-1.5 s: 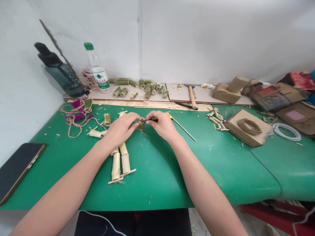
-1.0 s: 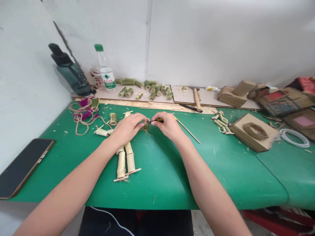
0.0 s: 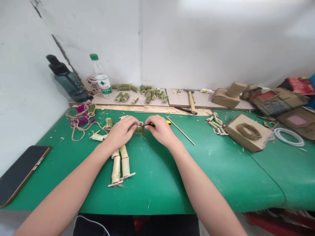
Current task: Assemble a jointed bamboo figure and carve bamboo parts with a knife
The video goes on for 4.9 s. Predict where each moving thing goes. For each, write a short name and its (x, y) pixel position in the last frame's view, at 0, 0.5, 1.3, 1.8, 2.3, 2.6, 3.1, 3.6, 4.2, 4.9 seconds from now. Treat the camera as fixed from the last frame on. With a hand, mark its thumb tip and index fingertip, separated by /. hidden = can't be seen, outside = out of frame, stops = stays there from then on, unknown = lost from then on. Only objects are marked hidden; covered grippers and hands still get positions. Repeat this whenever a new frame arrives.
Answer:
left hand: (136, 125)/(140, 126) (134, 125)/(139, 126) (134, 125)/(139, 127) (135, 126)/(139, 126) (135, 127)/(139, 125) (135, 127)/(139, 126) (135, 126)/(136, 126) stops

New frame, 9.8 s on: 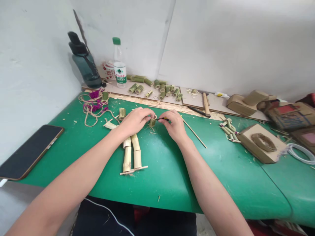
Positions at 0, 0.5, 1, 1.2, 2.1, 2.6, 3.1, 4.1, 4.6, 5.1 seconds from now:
left hand: (149, 117)/(155, 118) (149, 117)/(154, 118) (149, 117)/(154, 118) (149, 117)/(153, 119) (150, 117)/(152, 118) (150, 118)/(152, 119) (150, 117)/(152, 119) (150, 119)/(154, 118) (152, 123)/(153, 123) (151, 124)/(151, 125)
right hand: (159, 119)/(158, 121) (157, 122)/(157, 123) (157, 119)/(157, 121) (156, 123)/(156, 124) (157, 119)/(157, 120) (157, 119)/(157, 121) (155, 122)/(156, 124) stops

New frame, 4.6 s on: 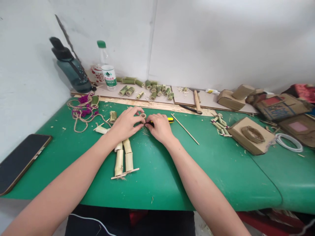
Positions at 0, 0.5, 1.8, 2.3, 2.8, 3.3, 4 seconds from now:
left hand: (143, 124)/(144, 124) (142, 124)/(142, 126) (142, 127)/(145, 125) (143, 127)/(142, 126) (143, 126)/(142, 127) (143, 130)/(143, 130) (144, 128)/(148, 116)

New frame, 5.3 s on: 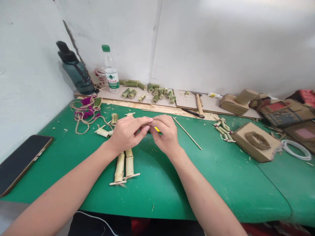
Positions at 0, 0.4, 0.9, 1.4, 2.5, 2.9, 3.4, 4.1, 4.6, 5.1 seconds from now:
left hand: (147, 127)/(151, 120) (147, 130)/(147, 131) (143, 131)/(143, 132) (140, 132)/(140, 133) (139, 131)/(139, 133) (139, 131)/(139, 132) (139, 130)/(140, 132) (140, 131)/(141, 131) (143, 134)/(144, 133) (143, 136)/(144, 135)
right hand: (150, 124)/(145, 125) (149, 128)/(143, 133) (145, 129)/(142, 136) (142, 131)/(142, 137) (143, 130)/(143, 137) (143, 130)/(143, 137) (143, 130)/(143, 136) (143, 130)/(142, 136) (145, 130)/(141, 137) (144, 134)/(143, 140)

